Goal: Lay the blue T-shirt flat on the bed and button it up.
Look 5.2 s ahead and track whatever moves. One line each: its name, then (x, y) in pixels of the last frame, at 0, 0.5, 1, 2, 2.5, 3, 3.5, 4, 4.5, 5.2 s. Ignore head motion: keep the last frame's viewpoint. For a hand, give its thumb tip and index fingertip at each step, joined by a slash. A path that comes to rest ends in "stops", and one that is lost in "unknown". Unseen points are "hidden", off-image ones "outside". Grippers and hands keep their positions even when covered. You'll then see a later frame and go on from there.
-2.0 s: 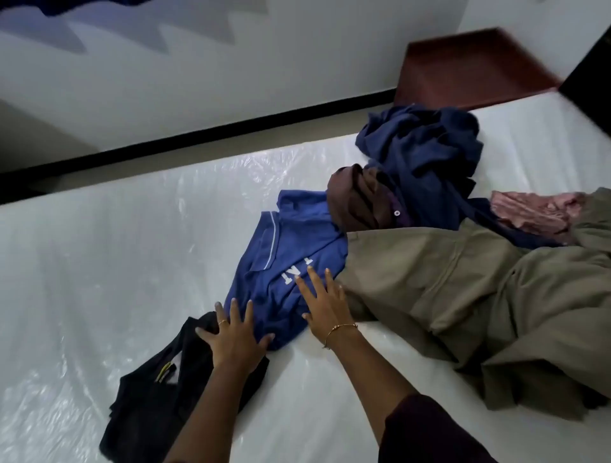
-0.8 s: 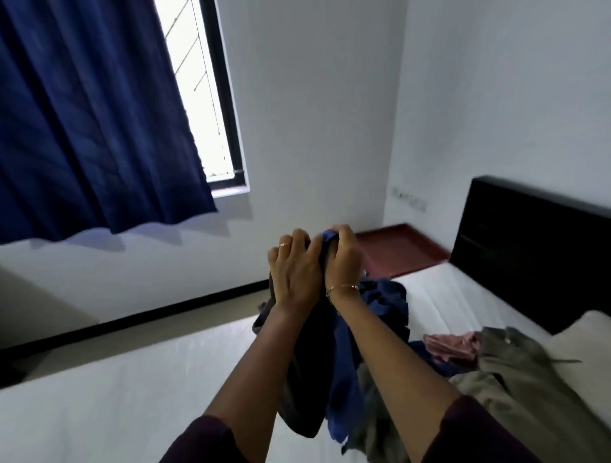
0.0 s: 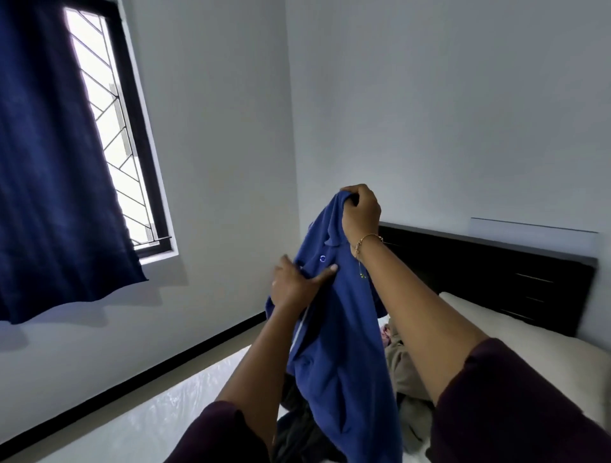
blue polo T-shirt: (342, 344) (359, 437) outside outside outside outside outside outside outside outside
left hand: (334, 262)/(296, 262) (318, 318)/(321, 343) (173, 425)/(162, 445) outside outside outside outside outside outside (165, 433)/(162, 429)
right hand: (354, 201)/(342, 191) (341, 256)/(329, 240) (314, 425)/(298, 424) outside outside (123, 335)/(109, 311) (236, 391)/(238, 365) (215, 426)/(243, 384) (257, 460)/(274, 432) (242, 419)/(263, 400)

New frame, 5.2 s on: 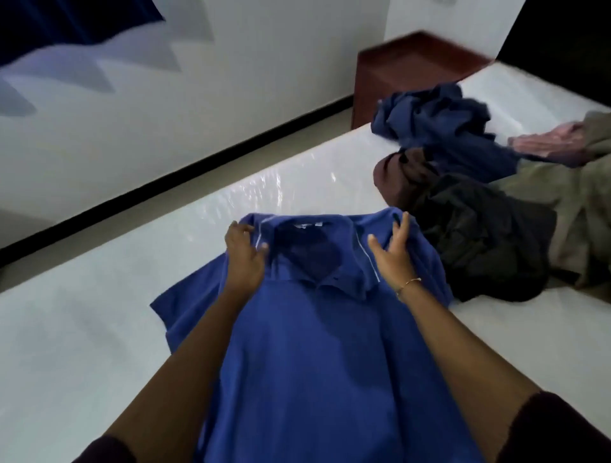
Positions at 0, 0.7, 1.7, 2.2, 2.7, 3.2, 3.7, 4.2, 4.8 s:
blue polo T-shirt: (315, 353) (330, 342) (317, 321) (310, 306) (317, 308) stops
left hand: (261, 242)/(254, 236) (320, 287)/(297, 271) (297, 267)/(306, 251) (307, 250)/(314, 241) (313, 241)/(311, 232) (313, 241)/(315, 238) (320, 239)/(321, 237) (319, 244)/(322, 243) (321, 241)/(317, 240)
right hand: (371, 236)/(398, 214) (338, 274)/(361, 254) (357, 272)/(362, 278) (327, 240)/(331, 240) (329, 241)/(330, 236) (323, 247)/(325, 241) (328, 238)/(326, 241) (328, 242)/(329, 232) (330, 240)/(327, 239)

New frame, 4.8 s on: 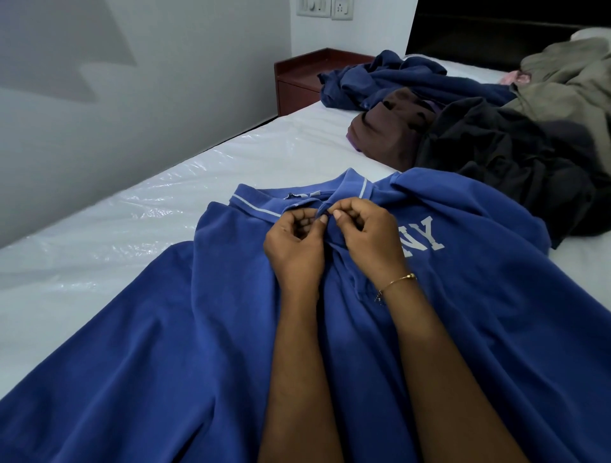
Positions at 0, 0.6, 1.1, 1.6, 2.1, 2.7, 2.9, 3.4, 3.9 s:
blue polo T-shirt: (353, 339) (357, 343) (360, 365) (355, 371) (360, 386) (386, 400) (389, 408) (385, 403) (335, 389)
left hand: (322, 217)/(318, 212) (310, 213)/(302, 215) (336, 279)/(342, 269) (340, 264)/(338, 268) (344, 240)/(352, 249) (329, 246)/(341, 242) (331, 245)/(342, 257) (330, 240)/(341, 252) (230, 255)/(197, 233)
right hand: (337, 210)/(330, 212) (348, 213)/(345, 215) (352, 268)/(361, 265) (358, 261)/(358, 267) (360, 233)/(360, 236) (352, 234)/(349, 253) (364, 230)/(357, 256) (364, 231)/(354, 243) (377, 258)/(370, 273)

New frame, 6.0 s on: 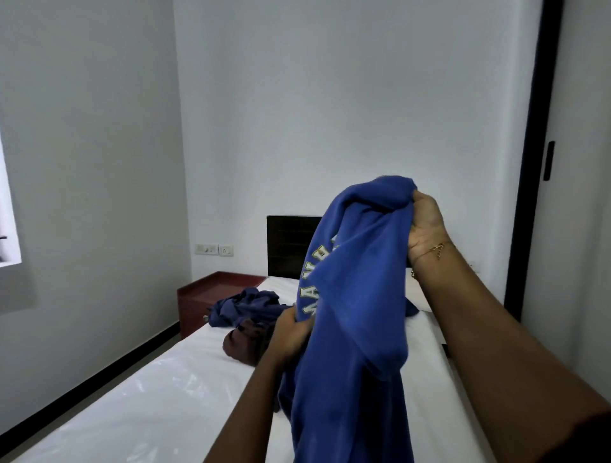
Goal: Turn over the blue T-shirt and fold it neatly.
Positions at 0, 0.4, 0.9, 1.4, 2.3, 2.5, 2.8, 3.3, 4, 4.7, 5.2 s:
blue polo T-shirt: (353, 320) (341, 369) (308, 429) (306, 395) (257, 458) outside outside outside outside outside outside
left hand: (326, 306)/(327, 317) (300, 356)/(301, 361) (195, 309)/(201, 308) (200, 263)/(206, 259) (173, 386)/(156, 383) (182, 452)/(169, 450) outside outside outside outside outside
right hand: (391, 186)/(387, 192) (407, 235)/(420, 232) (413, 312)/(405, 302) (422, 262)/(412, 252) (294, 359)/(291, 337) (295, 398)/(289, 385) outside/(344, 462) outside outside outside outside

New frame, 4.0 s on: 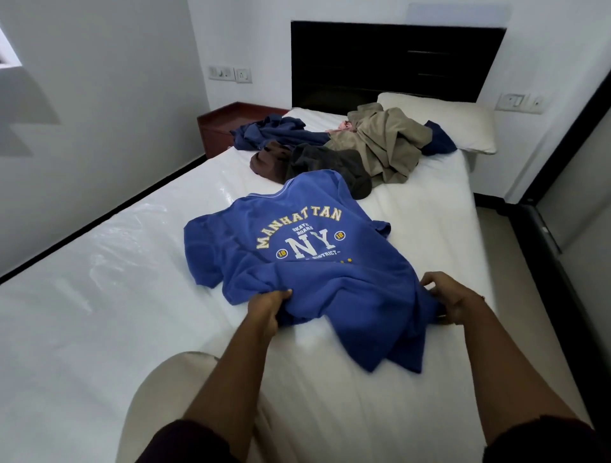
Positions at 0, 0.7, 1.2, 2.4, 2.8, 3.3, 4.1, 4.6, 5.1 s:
blue polo T-shirt: (320, 267) (334, 282) (343, 290) (363, 292) (360, 302) (366, 306) (368, 317) (367, 306) (363, 305)
left hand: (297, 286)/(288, 289) (304, 295)/(304, 301) (339, 360)/(321, 339) (437, 393)/(451, 407) (443, 461)/outside (462, 453)/outside (306, 267)/(302, 280) (238, 285)/(218, 272) (182, 272)/(192, 270)
right hand: (416, 287)/(414, 297) (447, 296)/(455, 299) (483, 285)/(478, 290) (535, 283)/(543, 280) (539, 341)/(547, 339) (556, 335)/(568, 325) (308, 367)/(326, 354) (299, 359)/(297, 349) (264, 308)/(260, 304)

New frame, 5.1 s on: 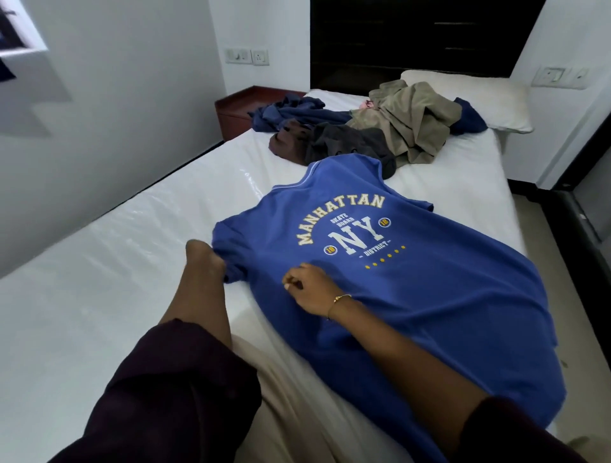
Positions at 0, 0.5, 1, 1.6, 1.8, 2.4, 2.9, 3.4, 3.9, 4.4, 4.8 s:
blue polo T-shirt: (387, 282) (375, 272) (364, 269) (368, 265) (371, 267) (381, 264) (376, 264) (376, 266) (344, 258) (292, 263) (299, 265)
left hand: (203, 245)/(212, 245) (225, 234)/(236, 236) (180, 215)/(194, 223) (244, 203)/(241, 193) (246, 225)/(244, 216) (250, 220)/(238, 205) (235, 216)/(224, 203) (234, 211)/(227, 200) (187, 215)/(185, 207) (114, 237)/(79, 242) (158, 270)/(151, 260)
right hand: (285, 283)/(281, 279) (251, 262)/(244, 251) (226, 271)/(221, 249) (314, 210)/(303, 224) (285, 236)/(301, 220) (316, 232)/(320, 234) (297, 238)/(310, 228) (298, 230)/(305, 226) (249, 299)/(246, 276) (210, 304)/(200, 286) (245, 298)/(245, 301)

